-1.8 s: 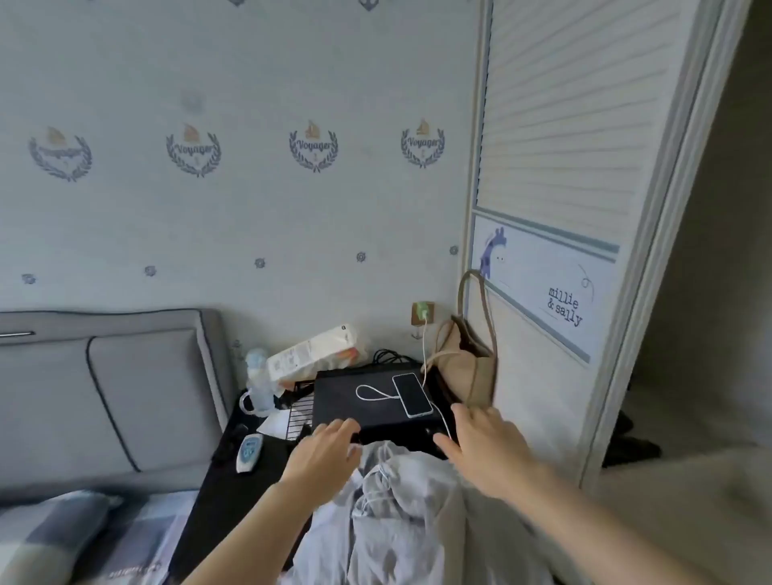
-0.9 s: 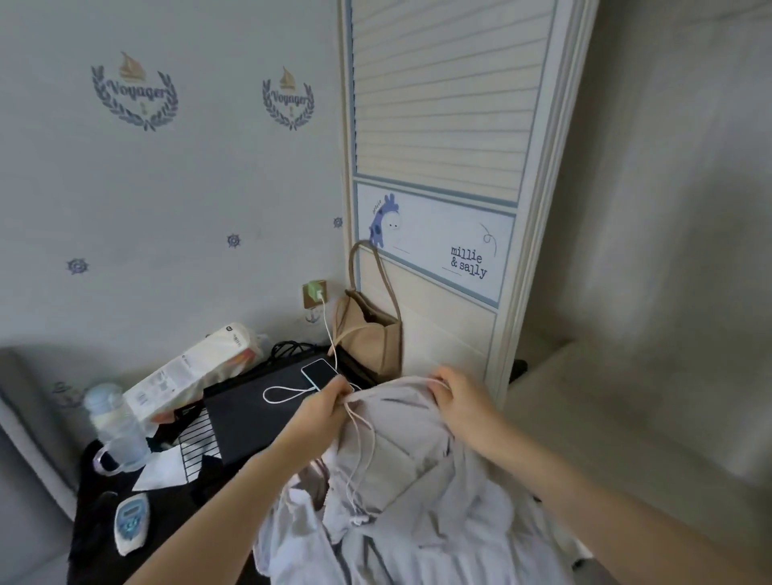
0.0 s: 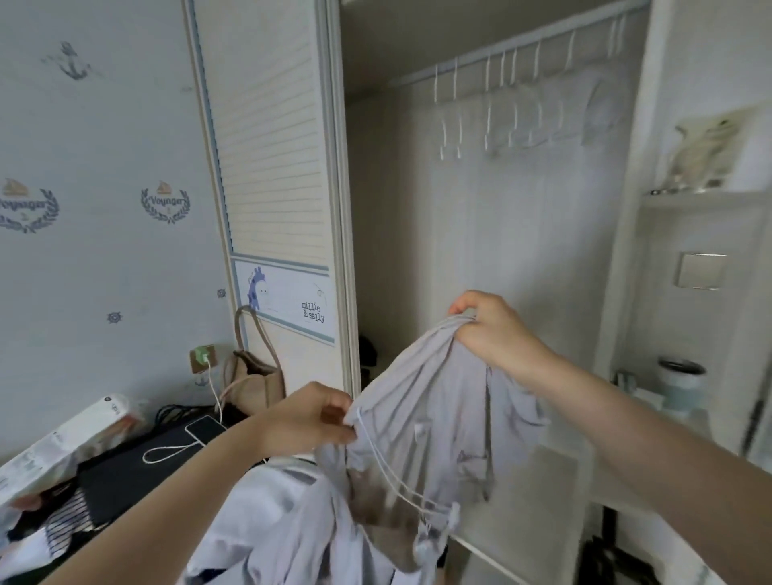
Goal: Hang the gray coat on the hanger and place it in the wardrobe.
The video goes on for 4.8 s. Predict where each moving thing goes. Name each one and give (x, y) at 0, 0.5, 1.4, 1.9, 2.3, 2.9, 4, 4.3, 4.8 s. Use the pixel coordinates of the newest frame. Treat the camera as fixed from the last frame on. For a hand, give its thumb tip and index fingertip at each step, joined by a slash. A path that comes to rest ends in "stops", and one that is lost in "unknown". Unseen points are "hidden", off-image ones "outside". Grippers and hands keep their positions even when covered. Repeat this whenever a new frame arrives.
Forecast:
gray hooded coat: (404, 458) (461, 473) (348, 450) (346, 405) (388, 370) (432, 288) (443, 241) (461, 236) (461, 243)
white wire hanger: hidden hidden hidden (626, 96) (626, 96) (626, 96) (626, 96) (626, 96) (606, 97)
left hand: (349, 442)/(357, 438) (422, 439)/(413, 427) (377, 345)/(386, 369) (333, 351)/(318, 323) (350, 284)/(340, 304) (412, 242)/(409, 246) (457, 185)/(451, 195) (464, 191)/(458, 203) (471, 201)/(459, 212)
right hand: (457, 328)/(446, 325) (455, 312)/(441, 311) (380, 441)/(395, 451) (421, 339)/(414, 344) (441, 287)/(439, 285) (498, 209)/(488, 208) (605, 46)/(629, 41) (615, 65)/(639, 51) (583, 87)/(581, 101)

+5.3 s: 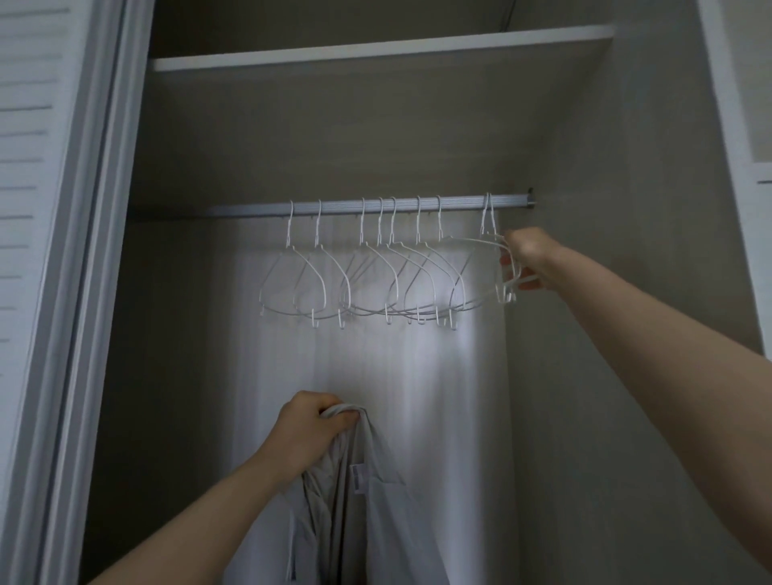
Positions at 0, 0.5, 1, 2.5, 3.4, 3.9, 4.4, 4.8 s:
gray hooded coat: (350, 507) (342, 509) (331, 507) outside outside outside outside outside
white wire hanger: (503, 268) (512, 282) (522, 254) (473, 520) (372, 546) (335, 517) (313, 515) outside
left hand: (354, 411)/(341, 434) (346, 423)/(328, 445) (335, 423)/(322, 448) (288, 494)/(278, 518) (346, 467)/(357, 454) (318, 444)/(323, 453) (279, 452)/(270, 465) (235, 541)/(226, 559)
right hand: (509, 241)/(499, 257) (516, 273)/(516, 277) (549, 253)/(550, 254) (633, 478)/(676, 537) outside outside/(507, 577) outside outside

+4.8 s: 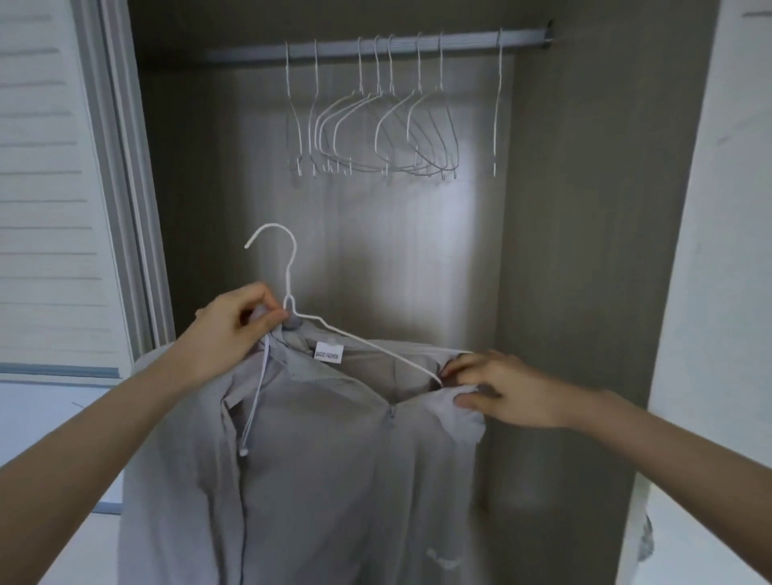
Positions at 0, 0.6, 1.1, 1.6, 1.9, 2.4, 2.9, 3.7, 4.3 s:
gray hooded coat: (314, 464) (367, 473) (361, 457) (381, 427) (426, 403) (578, 399) (599, 338) (536, 231) (515, 256)
white wire hanger: (296, 350) (350, 343) (361, 328) (385, 307) (416, 283) (532, 249) (596, 118) (543, 61) (525, 114)
left hand: (283, 315)/(279, 322) (336, 303)/(329, 312) (350, 281)/(343, 287) (303, 277)/(307, 283) (345, 258)/(337, 279) (468, 253)/(461, 272) (638, 202)/(610, 187) (523, 213)/(534, 191) (495, 239)/(486, 248)
right hand: (453, 397)/(442, 392) (425, 330)/(417, 262) (426, 304)/(460, 322) (493, 298)/(520, 324) (529, 262)/(507, 279) (667, 192)/(650, 221) (662, 75)/(646, 91) (584, 24)/(584, 37) (550, 90)/(554, 100)

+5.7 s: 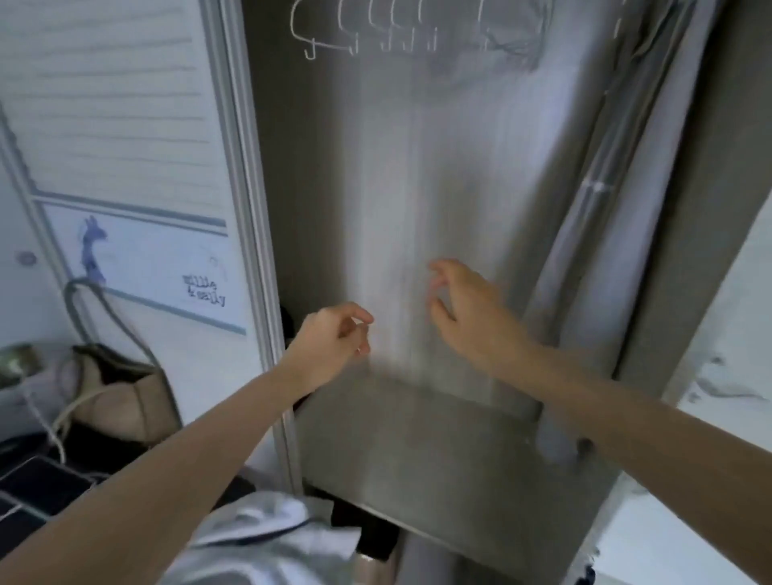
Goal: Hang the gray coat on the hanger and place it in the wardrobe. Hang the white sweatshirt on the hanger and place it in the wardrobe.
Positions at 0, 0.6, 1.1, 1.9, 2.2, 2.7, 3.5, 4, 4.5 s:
white sweatshirt: (259, 543) outside outside outside (84, 573) outside (162, 553) (390, 399) (581, 457)
left hand: (356, 331)/(369, 329) outside outside outside/(101, 343) outside/(26, 329) (204, 373)/(170, 260) (67, 265)/(53, 274) (272, 85)/(276, 124) (556, 315)/(511, 310)
right hand: (430, 298)/(432, 265) outside/(170, 571) outside (280, 444)/(301, 349) (296, 357)/(284, 357) (157, 245)/(187, 276) (325, 365)/(312, 382) (558, 49)/(546, 51) (591, 137)/(566, 123)

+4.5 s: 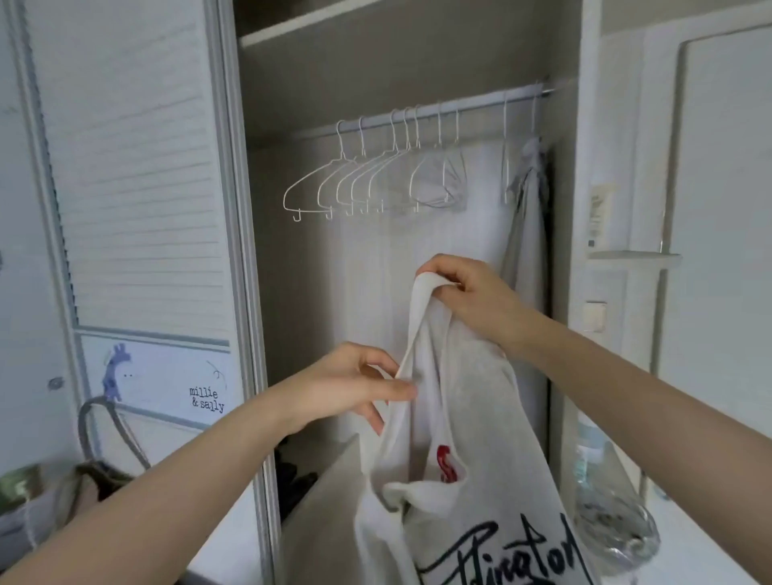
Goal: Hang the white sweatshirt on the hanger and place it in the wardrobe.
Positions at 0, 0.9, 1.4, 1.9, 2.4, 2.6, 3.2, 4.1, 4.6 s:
white sweatshirt: (440, 482) (369, 541) (427, 504) (388, 429) (398, 381) (401, 359) (376, 314) (360, 331) (372, 383)
white wire hanger: (505, 172) (505, 172) (505, 172) (505, 172) (505, 172) (505, 172) (505, 172) (488, 165) (487, 259)
left hand: (420, 392)/(405, 392) (399, 390)/(393, 366) (389, 327)/(381, 348) (348, 286)/(325, 303) (352, 306)/(353, 315) (362, 287)/(370, 291) (378, 249)/(374, 263) (361, 260)/(350, 277) (377, 274)/(361, 286)
right hand: (437, 290)/(416, 287) (416, 372)/(411, 383) (415, 354)/(411, 331) (441, 340)/(438, 348) (445, 284)/(434, 294) (455, 281)/(447, 291) (496, 134)/(508, 143) (487, 152)/(477, 158) (492, 240)/(480, 253)

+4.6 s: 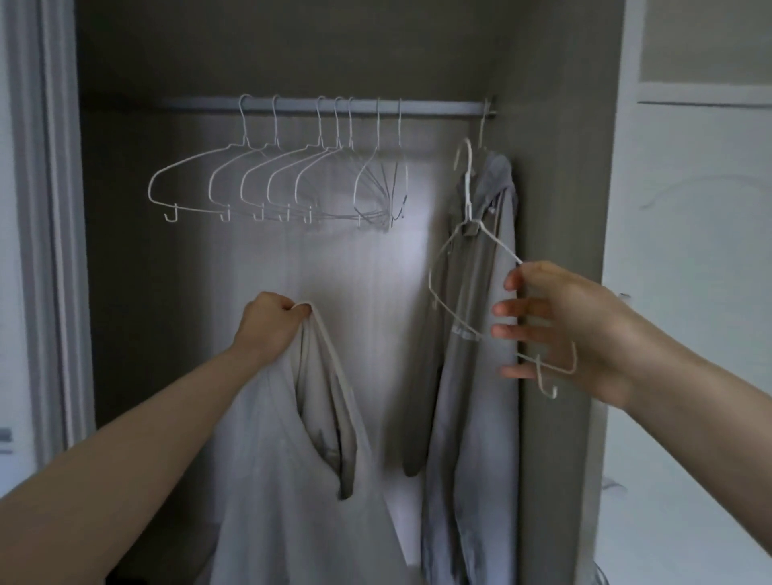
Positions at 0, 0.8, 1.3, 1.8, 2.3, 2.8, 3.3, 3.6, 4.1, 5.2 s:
white sweatshirt: (302, 476) (295, 562) (267, 561) (223, 580) (192, 583) outside outside outside (350, 584) (336, 516)
white wire hanger: (482, 296) (342, 447) (319, 406) (306, 399) (294, 392) (249, 402) (252, 421) (302, 413) (346, 390) (335, 359)
left hand: (305, 305)/(284, 325) (322, 331)/(328, 336) (317, 311)/(296, 341) (291, 293)/(294, 330) (276, 300)/(273, 336) (217, 315)/(186, 363) (238, 349)/(203, 384) (299, 349)/(256, 383) (215, 380)/(209, 411) (230, 334)/(222, 360)
right hand: (514, 272)/(505, 291) (448, 446)/(451, 483) (451, 423)/(429, 475) (380, 532)/(330, 499) outside outside (379, 463)/(401, 475) (352, 411)/(384, 428) (444, 420)/(460, 424) (461, 391)/(446, 381)

